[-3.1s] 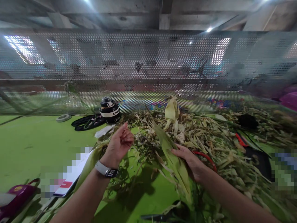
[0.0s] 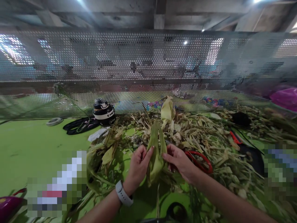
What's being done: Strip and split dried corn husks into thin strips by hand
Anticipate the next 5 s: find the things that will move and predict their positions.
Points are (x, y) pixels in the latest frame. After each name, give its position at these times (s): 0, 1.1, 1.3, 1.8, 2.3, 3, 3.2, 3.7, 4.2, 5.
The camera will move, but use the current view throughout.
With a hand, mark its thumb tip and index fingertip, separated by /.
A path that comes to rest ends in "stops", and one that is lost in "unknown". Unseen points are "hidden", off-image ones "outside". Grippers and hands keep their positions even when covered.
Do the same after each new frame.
large green corn husk: (156, 155) (164, 144) (164, 149) (165, 144) (169, 144) (184, 127) (204, 117) (163, 145) (161, 149) (161, 156)
short pale husk piece: hidden hidden hidden hidden hidden hidden (168, 151) (149, 143) stops
left hand: (152, 149)/(144, 160) (159, 154)/(154, 155) (162, 159)/(160, 154) (153, 148)/(158, 152) (167, 170)/(168, 174) (167, 165)/(170, 172) (169, 172)/(166, 172) (163, 156)/(164, 153) (163, 157)/(164, 157) (164, 168)/(166, 167)
right hand: (161, 154)/(163, 154) (165, 158)/(162, 149) (164, 157)/(163, 148) (168, 156)/(165, 149) (173, 162)/(170, 152) (182, 147)/(183, 139) (199, 131)/(200, 125) (167, 153)/(164, 148) (165, 156)/(162, 154) (164, 166)/(160, 166)

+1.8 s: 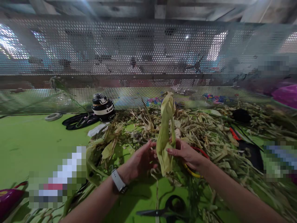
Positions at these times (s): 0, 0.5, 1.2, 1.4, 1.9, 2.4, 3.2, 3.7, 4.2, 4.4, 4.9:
large green corn husk: (165, 139) (169, 140) (185, 123) (205, 112) (163, 141) (161, 144) (160, 151) (161, 153) (161, 153) (161, 149) (161, 147)
short pale husk piece: hidden hidden hidden (168, 146) (148, 138) stops
left hand: (153, 143)/(158, 147) (166, 165)/(167, 169) (166, 160)/(169, 167) (168, 167)/(166, 167) (163, 151)/(164, 148) (163, 152)/(164, 153) (164, 162)/(166, 162) (162, 162)/(163, 165) (160, 162)/(160, 169) (156, 163)/(159, 168) (157, 163)/(159, 163)
right hand: (168, 151)/(165, 144) (172, 157)/(170, 147) (182, 143)/(183, 134) (200, 126)/(201, 120) (167, 148)/(164, 144) (164, 151)/(162, 149) (164, 161)/(160, 161) (163, 162)/(158, 161) (163, 162)/(160, 161) (164, 161)/(165, 163) (165, 161)/(164, 160)

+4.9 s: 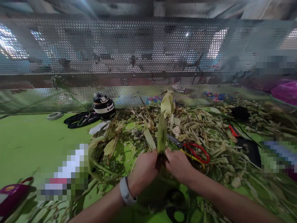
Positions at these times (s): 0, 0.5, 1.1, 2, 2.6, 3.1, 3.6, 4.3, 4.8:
large green corn husk: (161, 144) (162, 150) (163, 161) (149, 141) (153, 143) (155, 152) (157, 152) (160, 153) (155, 144)
right hand: (165, 157)/(164, 156) (204, 118)/(205, 120) (162, 169)/(157, 162) (158, 155)/(162, 158) (160, 155)/(163, 158) (161, 150)/(165, 157) (194, 123)/(197, 130) (165, 163)/(170, 165) (194, 196)/(204, 198)

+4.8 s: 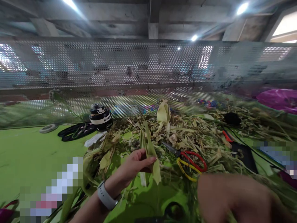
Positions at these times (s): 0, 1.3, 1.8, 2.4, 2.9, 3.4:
large green corn husk: (152, 154) (171, 184) (164, 165) (160, 161) (161, 155) (173, 153)
left hand: (158, 159)/(156, 158) (169, 203)/(161, 198) (165, 177)/(164, 174) (160, 166)/(153, 167) (153, 159)/(150, 165) (145, 155)/(141, 156)
right hand: (190, 206)/(201, 208) (177, 135)/(177, 140) (183, 128)/(183, 129) (160, 159)/(158, 161) (161, 157)/(161, 158) (172, 144)/(173, 145)

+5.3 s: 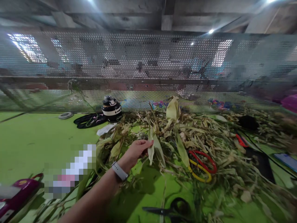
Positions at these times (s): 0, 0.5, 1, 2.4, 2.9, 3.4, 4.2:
long narrow husk strip: (151, 146) (165, 159) (166, 157) (168, 169) (158, 155) (157, 157) (159, 151)
left hand: (155, 141)/(149, 150) (169, 152)/(161, 158) (168, 158)/(166, 166) (167, 173)/(166, 179) (153, 159)/(151, 165) (160, 148)/(166, 158) (163, 146)/(164, 151)

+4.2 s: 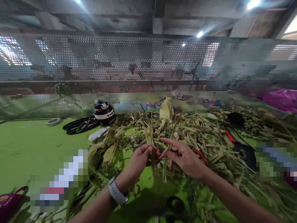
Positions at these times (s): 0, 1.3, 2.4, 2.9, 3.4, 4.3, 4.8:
short pale husk piece: hidden (151, 145) (156, 155) (157, 153) (157, 154) (157, 160) (158, 164)
long narrow husk strip: (153, 152) (141, 135) (150, 135) (146, 138) (152, 136) (159, 138) (167, 150)
left hand: (157, 146)/(157, 151) (150, 142)/(147, 146) (156, 153)/(158, 153) (155, 148)/(153, 153) (157, 153)/(158, 156) (154, 156)/(158, 161) (150, 162)/(155, 165)
right hand: (165, 152)/(159, 140) (153, 150)/(155, 151) (155, 159)/(161, 156) (157, 154)/(163, 155) (156, 155)/(160, 157) (158, 159)/(158, 161) (163, 163)/(163, 168)

